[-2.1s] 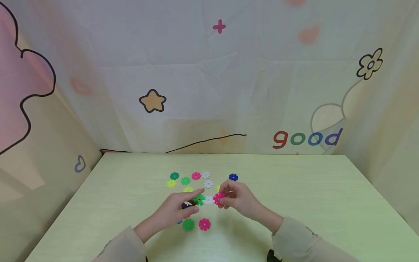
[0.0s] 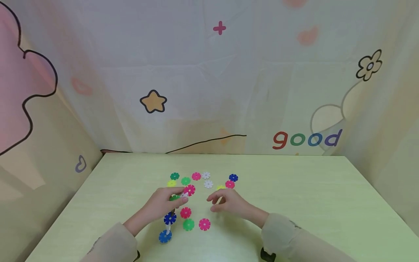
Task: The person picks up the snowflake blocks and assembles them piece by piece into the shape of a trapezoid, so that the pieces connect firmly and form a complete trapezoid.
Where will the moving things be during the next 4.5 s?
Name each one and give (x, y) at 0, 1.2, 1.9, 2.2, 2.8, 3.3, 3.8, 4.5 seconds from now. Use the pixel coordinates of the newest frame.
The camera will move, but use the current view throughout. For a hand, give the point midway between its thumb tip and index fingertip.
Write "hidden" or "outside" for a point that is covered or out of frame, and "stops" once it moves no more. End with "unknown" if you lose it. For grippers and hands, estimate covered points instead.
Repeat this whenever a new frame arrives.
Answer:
chain of interlocked multicolored snowflake blocks: (172, 213) (167, 215) (178, 219) (182, 218) (195, 210) (202, 212) stops
pink snowflake block: (190, 190) (185, 191) (202, 197) (205, 200) (208, 206) (211, 208) (211, 209) (208, 206)
pink snowflake block: (204, 224) (207, 222) (221, 200) (221, 199) (220, 204) (220, 207) (220, 208) (218, 205)
left hand: (193, 190) (189, 187) (205, 193) (208, 198) (209, 203) (211, 208) (212, 209) (216, 204)
right hand: (211, 200) (207, 216) (221, 194) (221, 192) (219, 196) (220, 199) (219, 200) (217, 194)

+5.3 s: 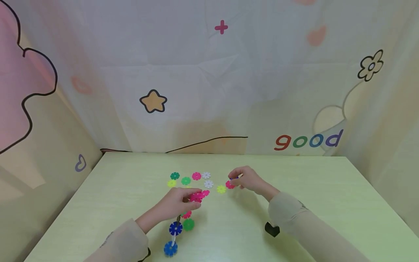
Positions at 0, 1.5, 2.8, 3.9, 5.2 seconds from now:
pink snowflake block: (197, 196) (195, 197) (196, 198) (205, 199) (205, 205)
pink snowflake block: (205, 194) (203, 193) (204, 195) (212, 197) (215, 204)
dark blue snowflake block: (232, 178) (236, 178) (240, 187) (229, 193) (225, 200)
left hand: (205, 193) (203, 193) (203, 194) (212, 196) (218, 201)
right hand: (230, 177) (233, 178) (239, 184) (229, 187) (225, 194)

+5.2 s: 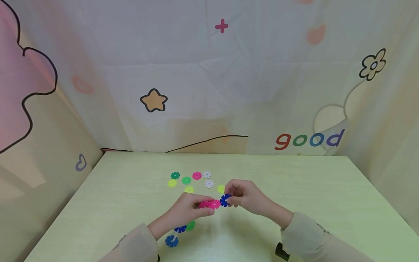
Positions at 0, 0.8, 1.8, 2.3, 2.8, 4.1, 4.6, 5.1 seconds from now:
chain of interlocked multicolored snowflake blocks: (183, 226) (181, 227) (183, 228) (189, 220) (190, 220) (197, 220) (200, 219) (201, 220)
pink snowflake block: (206, 205) (206, 206) (204, 205) (198, 199) (196, 202) (199, 202) (201, 202) (203, 202)
pink snowflake block: (215, 204) (214, 206) (212, 203) (203, 193) (197, 191) (199, 192) (203, 191) (204, 191)
dark blue snowflake block: (225, 200) (225, 203) (221, 200) (208, 185) (199, 183) (200, 183) (203, 182) (204, 182)
pink snowflake block: (232, 188) (232, 188) (232, 188) (232, 188) (231, 187) (223, 188) (214, 188) (212, 190)
left hand: (218, 201) (217, 203) (219, 200) (210, 190) (202, 182) (205, 180) (208, 179) (208, 179)
right hand: (226, 194) (226, 197) (222, 193) (225, 178) (230, 182) (224, 184) (216, 183) (214, 185)

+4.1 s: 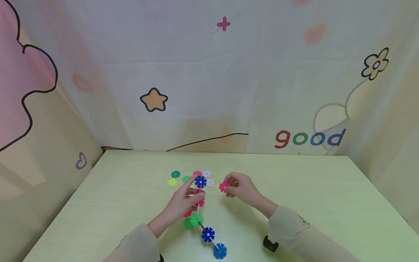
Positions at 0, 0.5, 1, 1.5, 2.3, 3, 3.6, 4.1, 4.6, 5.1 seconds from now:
chain of interlocked multicolored snowflake blocks: (198, 219) (201, 218) (202, 219) (204, 219) (203, 221) (205, 222) (206, 224) (225, 224) (221, 220) (218, 219)
pink snowflake block: (199, 202) (202, 201) (203, 201) (205, 202) (205, 203) (206, 204) (207, 205) (215, 210) (210, 210) (207, 211)
dark blue snowflake block: (200, 182) (204, 181) (204, 181) (206, 181) (205, 182) (207, 183) (206, 185) (203, 197) (198, 198) (195, 200)
pink snowflake block: (224, 187) (214, 187) (212, 189) (212, 188) (211, 190) (212, 189) (212, 189) (212, 197) (207, 197) (205, 200)
left hand: (205, 179) (208, 178) (208, 178) (210, 178) (209, 179) (211, 180) (211, 181) (212, 188) (207, 190) (206, 194)
right hand: (224, 183) (217, 182) (215, 184) (214, 185) (214, 188) (214, 187) (213, 187) (213, 193) (221, 182) (219, 178)

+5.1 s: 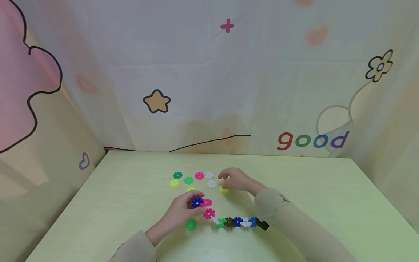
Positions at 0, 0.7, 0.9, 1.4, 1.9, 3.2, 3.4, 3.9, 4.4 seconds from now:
chain of interlocked multicolored snowflake blocks: (220, 222) (211, 220) (211, 220) (214, 219) (219, 217) (225, 219) (226, 218) (228, 222) (229, 223)
pink snowflake block: (209, 213) (200, 212) (200, 211) (202, 210) (208, 209) (214, 211) (215, 212) (218, 216) (218, 215)
dark blue snowflake block: (197, 202) (188, 201) (187, 201) (190, 199) (196, 198) (201, 201) (203, 202) stops
pink snowflake block: (207, 202) (198, 201) (198, 201) (200, 200) (206, 199) (211, 202) (212, 203) (214, 208) (211, 205)
white snowflake block: (211, 185) (211, 185) (212, 185) (219, 186) (223, 186) (222, 202) (222, 203) (222, 206) (219, 203)
left hand: (208, 196) (201, 196) (201, 196) (203, 195) (209, 195) (214, 198) (215, 199) (217, 203) (218, 201)
right hand: (221, 179) (213, 181) (214, 182) (222, 182) (226, 182) (224, 195) (224, 196) (224, 199) (221, 197)

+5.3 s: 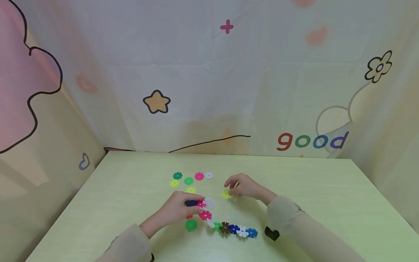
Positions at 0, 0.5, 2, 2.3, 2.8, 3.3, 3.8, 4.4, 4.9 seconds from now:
chain of interlocked multicolored snowflake blocks: (217, 226) (217, 226) (218, 226) (219, 225) (221, 224) (221, 222) (223, 219) (224, 217) (224, 215)
pink snowflake block: (206, 215) (206, 216) (206, 215) (208, 215) (210, 214) (212, 214) (214, 212) hidden hidden
pink snowflake block: (201, 205) (201, 204) (201, 204) (203, 204) (206, 205) (207, 206) (210, 209) (212, 211) (214, 211)
white snowflake block: (209, 203) (210, 203) (210, 203) (212, 203) (214, 203) (216, 205) (218, 207) stops
yellow snowflake block: (227, 194) (226, 194) (231, 196) (227, 200) (227, 203) (227, 205) (228, 207) stops
left hand: (207, 200) (207, 200) (209, 200) (210, 199) (212, 201) (214, 202) (216, 204) (218, 206) (219, 207)
right hand: (227, 186) (226, 189) (231, 189) (229, 193) (228, 195) (227, 197) (229, 199) stops

